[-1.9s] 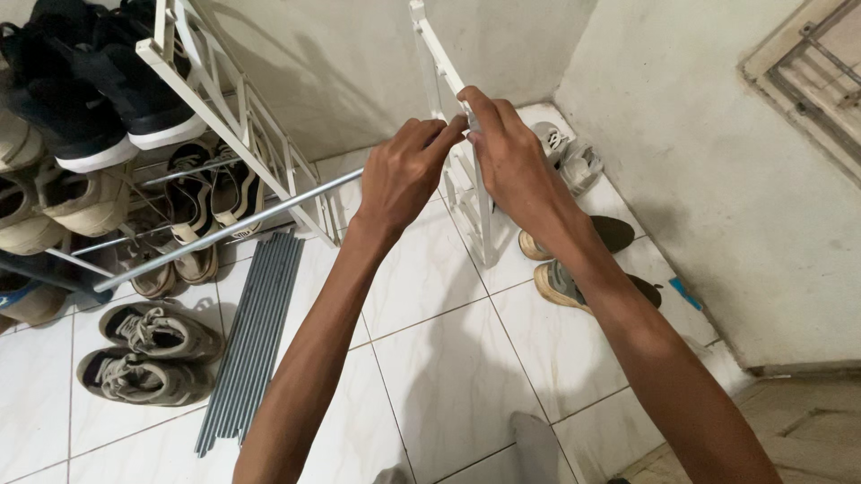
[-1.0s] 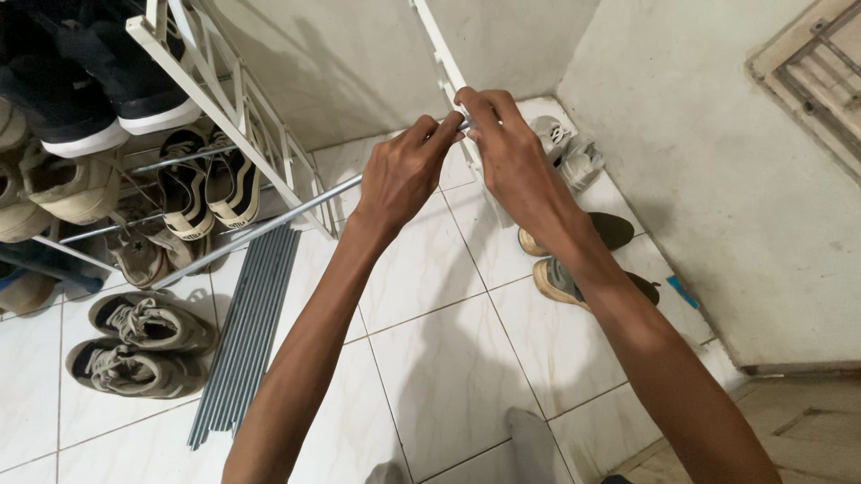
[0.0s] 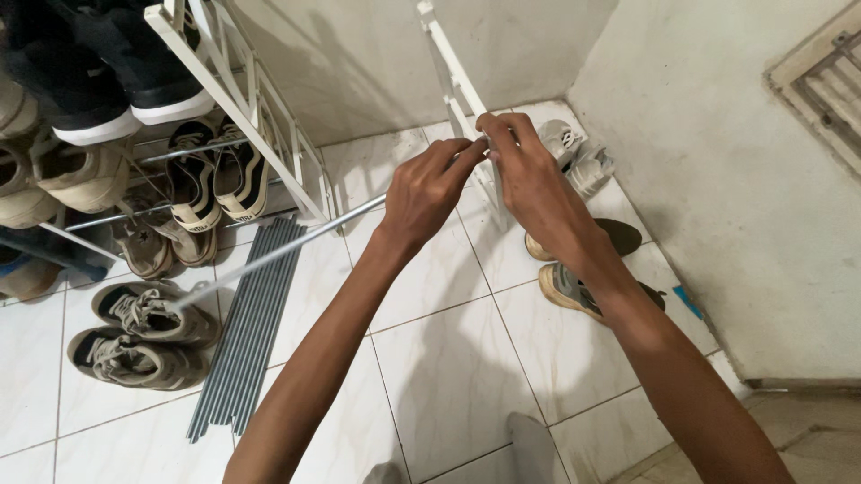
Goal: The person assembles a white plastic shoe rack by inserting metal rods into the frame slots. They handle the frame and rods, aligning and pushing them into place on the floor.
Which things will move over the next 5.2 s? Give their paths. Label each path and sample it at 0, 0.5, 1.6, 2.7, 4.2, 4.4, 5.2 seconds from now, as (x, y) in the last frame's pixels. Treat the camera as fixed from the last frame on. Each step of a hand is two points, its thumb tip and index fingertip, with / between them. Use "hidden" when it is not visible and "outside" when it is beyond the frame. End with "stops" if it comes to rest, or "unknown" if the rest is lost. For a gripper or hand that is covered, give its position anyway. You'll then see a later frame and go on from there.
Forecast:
white plastic rack side frame: (472, 128) (471, 135) (464, 132) (449, 136) (301, 157) (295, 158) (304, 137)
gray metal rod: (336, 222) (330, 225) (341, 235) (338, 248) (304, 198) (295, 199) (247, 174)
left hand: (462, 160)/(480, 142) (476, 160)/(478, 143) (469, 166)/(473, 144) (458, 171)/(462, 147) (336, 179)/(324, 158) (317, 175)/(308, 161) (266, 143)/(251, 132)
right hand: (495, 153)/(480, 123) (488, 158)/(477, 125) (486, 155)/(471, 127) (474, 162)/(457, 131) (320, 169)/(308, 122) (325, 177)/(324, 152) (330, 179)/(331, 164)

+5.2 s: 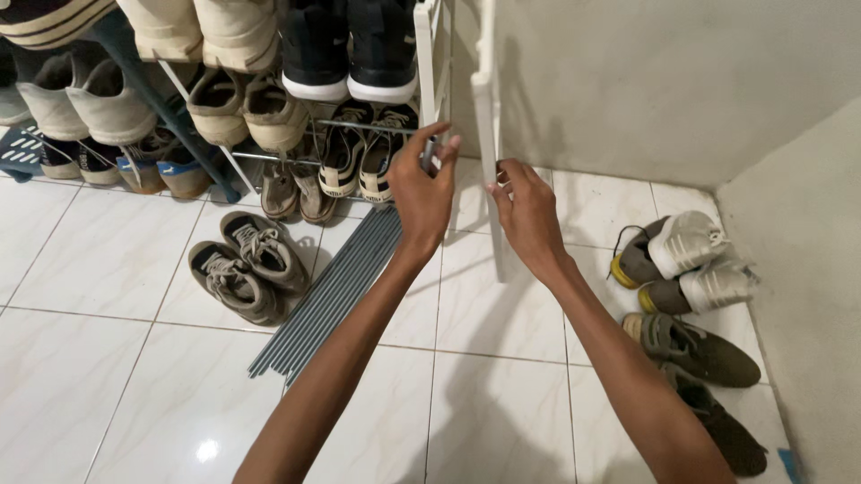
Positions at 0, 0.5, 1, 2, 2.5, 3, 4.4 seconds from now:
white plastic rack side frame: (490, 141) (464, 112) (444, 124) (433, 269) stops
gray metal rod: (428, 159) (414, 156) (413, 158) (387, 216) (359, 289) (359, 329) hidden
left hand: (458, 136)/(446, 122) (431, 138)/(419, 119) (427, 142)/(420, 124) (410, 193)/(399, 180) (358, 298)/(355, 290) (367, 334)/(359, 327) (363, 339)/(324, 293)
right hand: (490, 185)/(497, 171) (455, 148)/(462, 138) (440, 151)/(446, 129) (413, 188)/(415, 170) (437, 193)/(436, 189) (378, 285)/(390, 271) (369, 297)/(378, 289)

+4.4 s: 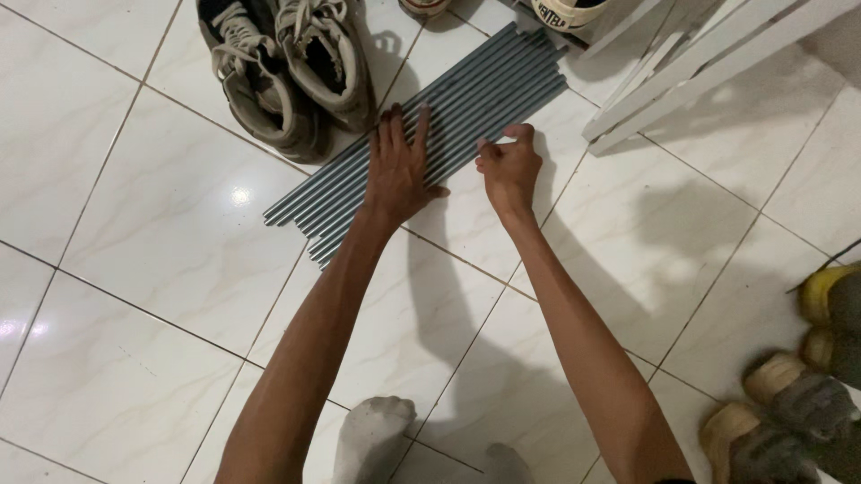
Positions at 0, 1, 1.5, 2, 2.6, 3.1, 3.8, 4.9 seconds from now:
bundle of gray metal rods: (417, 145) (441, 176) (435, 200) (437, 228) (512, 282) (550, 301) (599, 332) (607, 339)
left hand: (447, 198)/(420, 104) (441, 200)/(435, 157) (433, 226)/(421, 186) (424, 241)/(433, 202) (480, 277)/(504, 247) (515, 284)/(526, 276) (501, 222)/(492, 194) (514, 236)/(517, 225)
right hand: (483, 140)/(501, 132) (475, 164)/(498, 146) (485, 190)/(474, 149) (467, 236)/(463, 193) (527, 301)/(542, 266) (566, 318)/(570, 307) (601, 353)/(612, 332) (649, 375)/(696, 377)

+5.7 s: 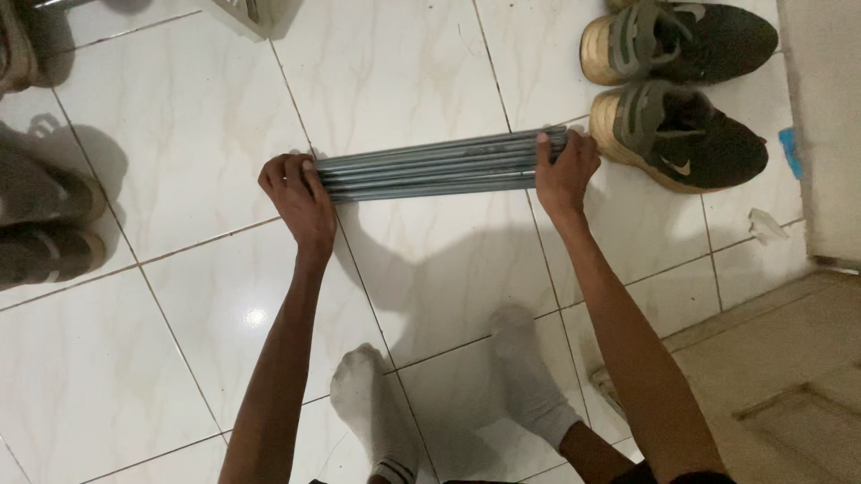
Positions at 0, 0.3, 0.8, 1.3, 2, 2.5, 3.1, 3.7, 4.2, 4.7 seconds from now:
white plastic rack side frame: (256, 16) (256, 16) (256, 16) (256, 16) (256, 16) outside outside outside outside outside
white plastic rack side frame: (239, 16) (239, 16) (239, 16) (239, 16) (239, 16) outside outside outside hidden hidden
left hand: (307, 163)/(312, 160) (315, 162)/(314, 156) (352, 163)/(334, 129) (229, 150)/(183, 111) outside outside outside outside outside outside
right hand: (540, 143)/(567, 135) (513, 145)/(546, 114) (447, 151)/(462, 117) (272, 159)/(278, 133) outside outside outside outside outside outside

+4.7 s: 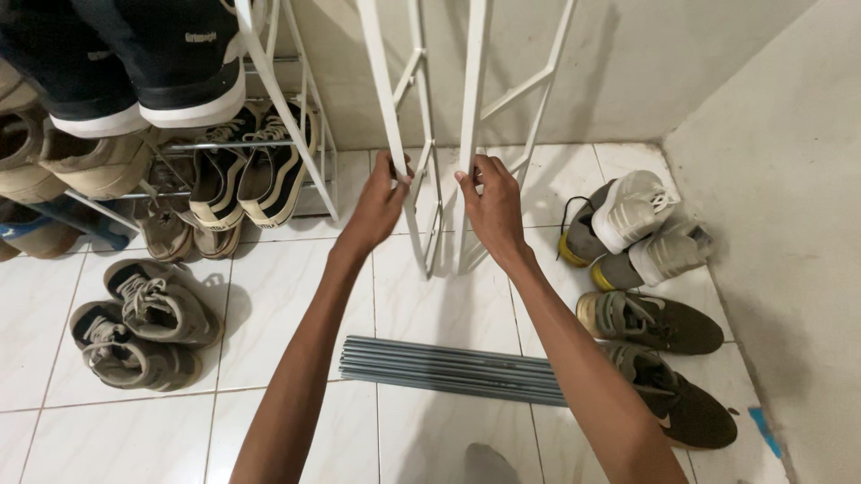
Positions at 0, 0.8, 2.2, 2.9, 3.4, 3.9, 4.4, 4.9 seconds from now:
white plastic rack side frame: (504, 108) (516, 99) (544, 67) (520, 81) (504, 131) (498, 163) (453, 223) (426, 265)
white plastic rack side frame: (408, 114) (435, 103) (445, 59) (427, 203) stops
left hand: (411, 173)/(405, 161) (391, 169)/(393, 141) (396, 103)/(384, 75) (464, 185)/(454, 156) (453, 220)/(452, 195) (426, 234)/(433, 212) (403, 266)/(416, 256) (377, 305)/(397, 294)
right hand: (458, 173)/(466, 168) (464, 146)/(473, 135) (474, 110)/(484, 100) (466, 127)/(473, 122) (468, 165)/(478, 168) (492, 192)/(513, 176) (486, 262)/(488, 256) (470, 300)/(463, 298)

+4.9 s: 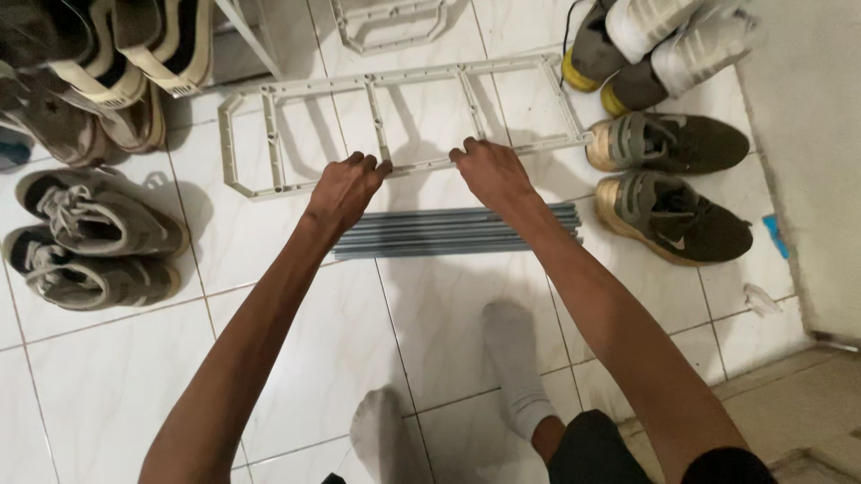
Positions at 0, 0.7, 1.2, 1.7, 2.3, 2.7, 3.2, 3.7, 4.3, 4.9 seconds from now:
white plastic rack side frame: (410, 124) (409, 141) (404, 142) (413, 139) stops
left hand: (358, 186)/(380, 168) (362, 198)/(381, 184) (370, 195)/(385, 189) (431, 148)/(429, 147) (506, 152)/(490, 155) (488, 193)/(507, 176) (485, 209)/(488, 203) (477, 210)/(484, 207) (482, 207)/(495, 194) (466, 175)/(469, 173)
right hand: (472, 165)/(462, 163) (468, 186)/(452, 178) (461, 189)/(461, 189) (500, 148)/(504, 139) (575, 148)/(590, 158) (571, 174)/(564, 168) (535, 176)/(547, 193) (540, 182)/(532, 177) (529, 202)/(524, 197) (516, 185)/(515, 179)

